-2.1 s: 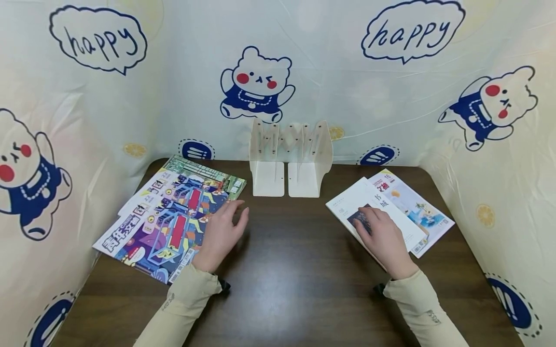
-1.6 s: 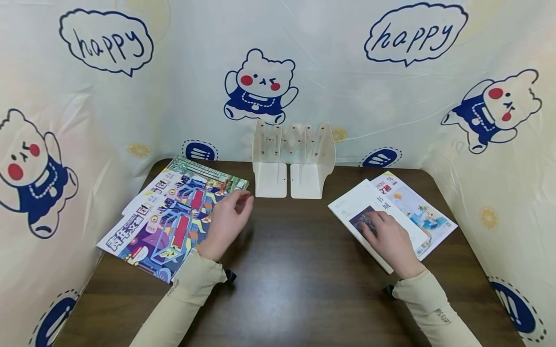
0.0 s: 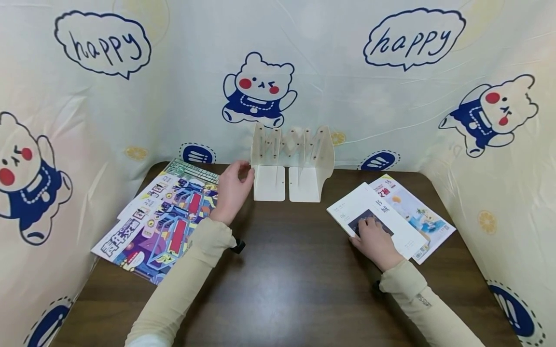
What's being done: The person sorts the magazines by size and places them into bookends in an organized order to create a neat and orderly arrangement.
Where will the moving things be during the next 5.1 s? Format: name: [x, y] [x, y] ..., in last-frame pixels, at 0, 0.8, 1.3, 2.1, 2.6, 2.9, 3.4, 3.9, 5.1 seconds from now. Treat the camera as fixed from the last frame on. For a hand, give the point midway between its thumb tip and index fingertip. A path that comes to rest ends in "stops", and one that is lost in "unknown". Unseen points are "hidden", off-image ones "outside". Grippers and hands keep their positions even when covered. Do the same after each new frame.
white book with dark cover picture: [378, 219] [378, 219] [378, 220] [381, 222] [384, 221] [388, 219] [379, 212] [377, 208] [362, 225]
right hand: [348, 232] [346, 231] [346, 237] [352, 236] [356, 233] [363, 231] [376, 233] [381, 233] [370, 234]

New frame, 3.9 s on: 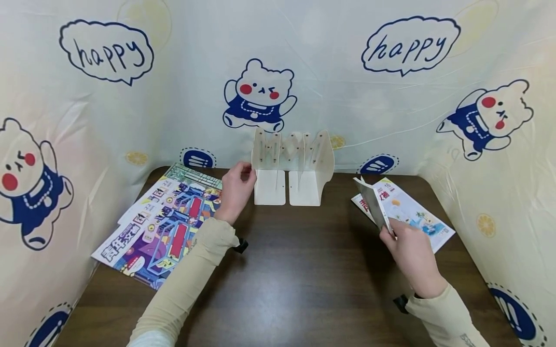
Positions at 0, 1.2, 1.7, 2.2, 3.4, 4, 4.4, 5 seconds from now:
white book with dark cover picture: [377, 211] [362, 227] [349, 210] [339, 184] [317, 166] [316, 166] stops
right hand: [381, 235] [370, 236] [360, 220] [347, 189] [318, 177] [312, 179] [308, 188] [306, 187]

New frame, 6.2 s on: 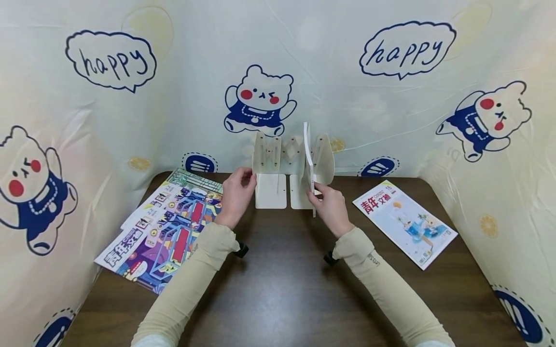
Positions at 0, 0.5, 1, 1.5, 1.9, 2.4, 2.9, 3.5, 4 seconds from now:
right hand: [301, 189] [300, 187] [300, 186] [308, 192] [333, 203] [363, 214] [375, 227] [379, 235] [380, 232]

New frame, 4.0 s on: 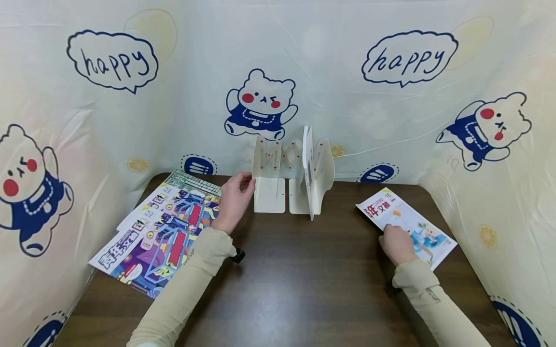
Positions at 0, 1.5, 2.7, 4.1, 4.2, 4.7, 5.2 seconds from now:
magazine with pale front and dark back cover: [407, 227] [395, 217] [388, 206] [372, 197] [367, 196] [342, 197] [313, 199]
right hand: [379, 238] [396, 228] [401, 217] [383, 222] [380, 222] [358, 223] [329, 217]

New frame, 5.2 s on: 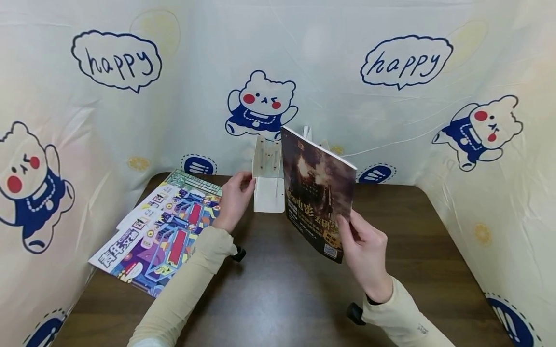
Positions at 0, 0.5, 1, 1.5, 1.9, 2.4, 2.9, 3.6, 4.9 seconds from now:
magazine with pale front and dark back cover: [316, 194] [305, 189] [298, 183] [293, 178] [291, 176] [289, 173] stops
right hand: [329, 214] [315, 204] [304, 200] [295, 195] [290, 191] [285, 187] [284, 183] [280, 188] [277, 193]

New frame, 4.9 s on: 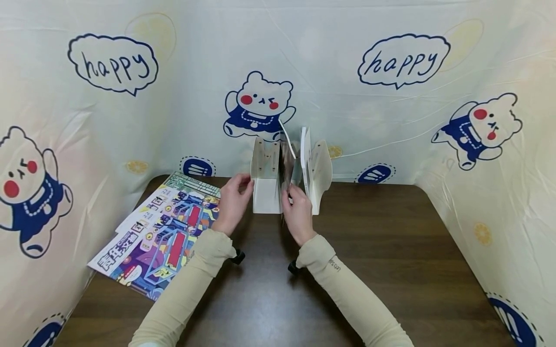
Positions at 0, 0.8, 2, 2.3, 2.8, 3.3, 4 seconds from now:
right hand: [275, 194] [272, 204] [272, 196] [271, 194] [275, 193] [278, 197] [292, 208]

